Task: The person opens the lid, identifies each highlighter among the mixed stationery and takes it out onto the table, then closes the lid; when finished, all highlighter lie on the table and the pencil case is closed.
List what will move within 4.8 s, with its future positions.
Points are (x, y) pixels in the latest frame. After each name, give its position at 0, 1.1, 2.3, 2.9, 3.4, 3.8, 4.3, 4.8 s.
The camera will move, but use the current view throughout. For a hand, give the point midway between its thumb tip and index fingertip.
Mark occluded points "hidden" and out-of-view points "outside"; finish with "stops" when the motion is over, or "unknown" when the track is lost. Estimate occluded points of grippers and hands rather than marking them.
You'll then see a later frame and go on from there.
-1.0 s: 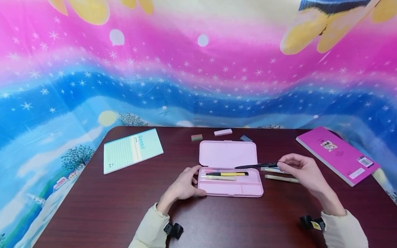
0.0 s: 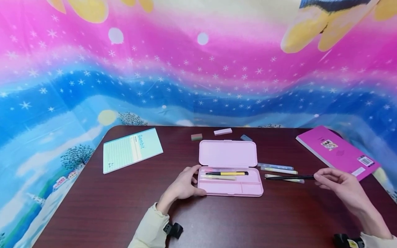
right hand: (311, 176) (304, 181) (298, 158) (247, 166) (227, 166) (225, 170) (227, 179) (230, 180)

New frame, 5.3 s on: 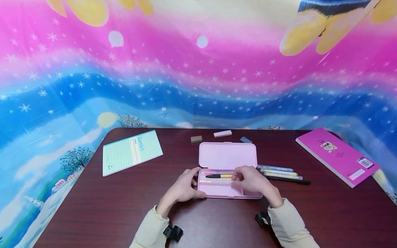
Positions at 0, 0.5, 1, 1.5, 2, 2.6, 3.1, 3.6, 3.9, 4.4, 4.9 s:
pale yellow highlighter: (219, 183) (219, 179) (222, 176) (228, 166) (244, 156) (271, 163) (285, 174) (292, 181) (290, 183) stops
right hand: (229, 183) (229, 178) (229, 175) (237, 163) (256, 153) (284, 161) (298, 173) (305, 180) (303, 186) (301, 187) (300, 177)

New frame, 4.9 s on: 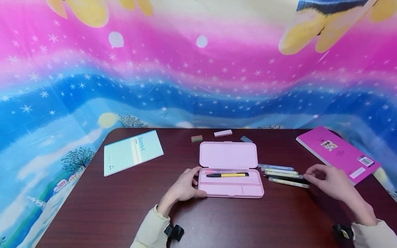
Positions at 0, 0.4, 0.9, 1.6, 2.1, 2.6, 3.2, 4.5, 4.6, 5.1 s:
right hand: (300, 176) (279, 164) (250, 164) (230, 170) (233, 174) (238, 175) (240, 177) (241, 168) (240, 167) (240, 164)

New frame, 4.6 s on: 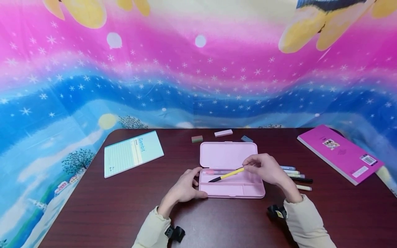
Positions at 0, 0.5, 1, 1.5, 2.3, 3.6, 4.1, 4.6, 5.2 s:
yellow and black pen: (230, 174) (229, 172) (236, 156) (263, 162) (295, 185) stops
right hand: (241, 167) (241, 164) (256, 153) (282, 161) (315, 182) (310, 188) (313, 161) (270, 152) (237, 162)

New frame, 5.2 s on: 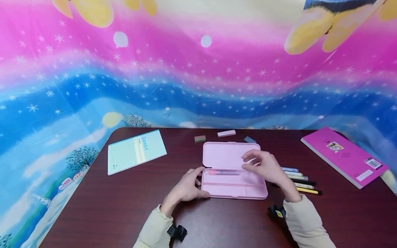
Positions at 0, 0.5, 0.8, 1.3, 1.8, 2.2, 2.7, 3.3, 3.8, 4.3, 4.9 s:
pink highlighter: (224, 173) (224, 173) (223, 173) (224, 178) (225, 179) (227, 177) (223, 180) (222, 182) (226, 177) (238, 167) (276, 166)
right hand: (240, 162) (233, 173) (234, 176) (235, 180) (237, 181) (238, 178) (233, 181) (234, 183) (236, 176) (247, 161) (289, 162)

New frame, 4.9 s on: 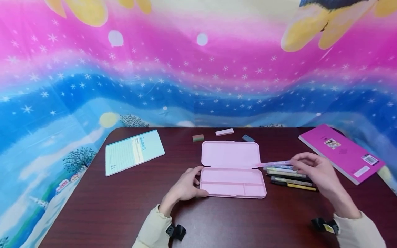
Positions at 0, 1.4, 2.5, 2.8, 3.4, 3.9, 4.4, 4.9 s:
pink highlighter: (273, 164) (294, 190) (287, 190) stops
pink pencil case with hinged lid: (232, 169) (232, 169) (232, 169) (232, 169) (232, 169) (232, 169) (233, 169) (232, 178)
right hand: (287, 160) (310, 191) (309, 179) (303, 158) (264, 150) (254, 149) (257, 150) (261, 164)

